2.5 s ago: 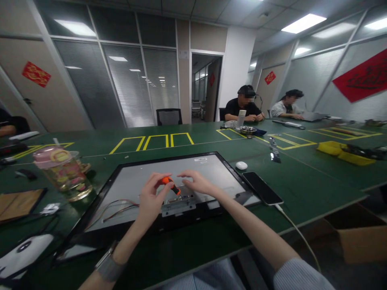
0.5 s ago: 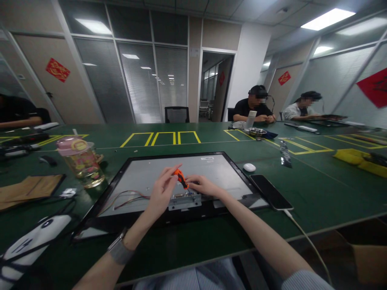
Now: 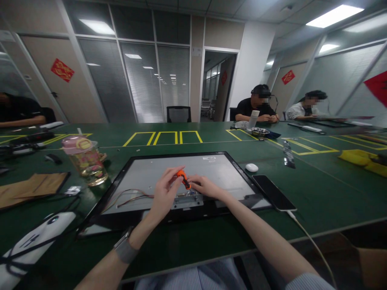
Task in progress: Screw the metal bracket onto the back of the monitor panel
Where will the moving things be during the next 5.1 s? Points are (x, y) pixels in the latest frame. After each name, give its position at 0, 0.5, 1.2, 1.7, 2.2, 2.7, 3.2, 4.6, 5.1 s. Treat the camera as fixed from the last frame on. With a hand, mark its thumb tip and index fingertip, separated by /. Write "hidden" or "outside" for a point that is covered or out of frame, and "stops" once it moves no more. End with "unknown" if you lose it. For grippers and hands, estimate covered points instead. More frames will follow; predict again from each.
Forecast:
right hand: (188, 185)/(184, 186) (188, 184)/(183, 185) (195, 192)/(188, 182) (200, 199)/(190, 183) (200, 199)/(190, 182) unknown

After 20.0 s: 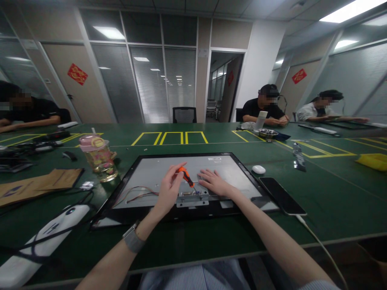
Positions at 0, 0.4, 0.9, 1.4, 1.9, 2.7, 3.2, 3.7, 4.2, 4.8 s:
orange and black screwdriver: (187, 177) (188, 178) (188, 178) (188, 177) (188, 178) (190, 179) (187, 178) (174, 173) stops
left hand: (182, 172)/(187, 164) (184, 173)/(187, 165) (184, 174)/(188, 165) (183, 173)/(186, 165) (183, 173)/(187, 164) (187, 176)/(191, 168) (186, 174)/(185, 164) (178, 168)/(176, 160) (181, 170)/(179, 163) (178, 169)/(181, 160)

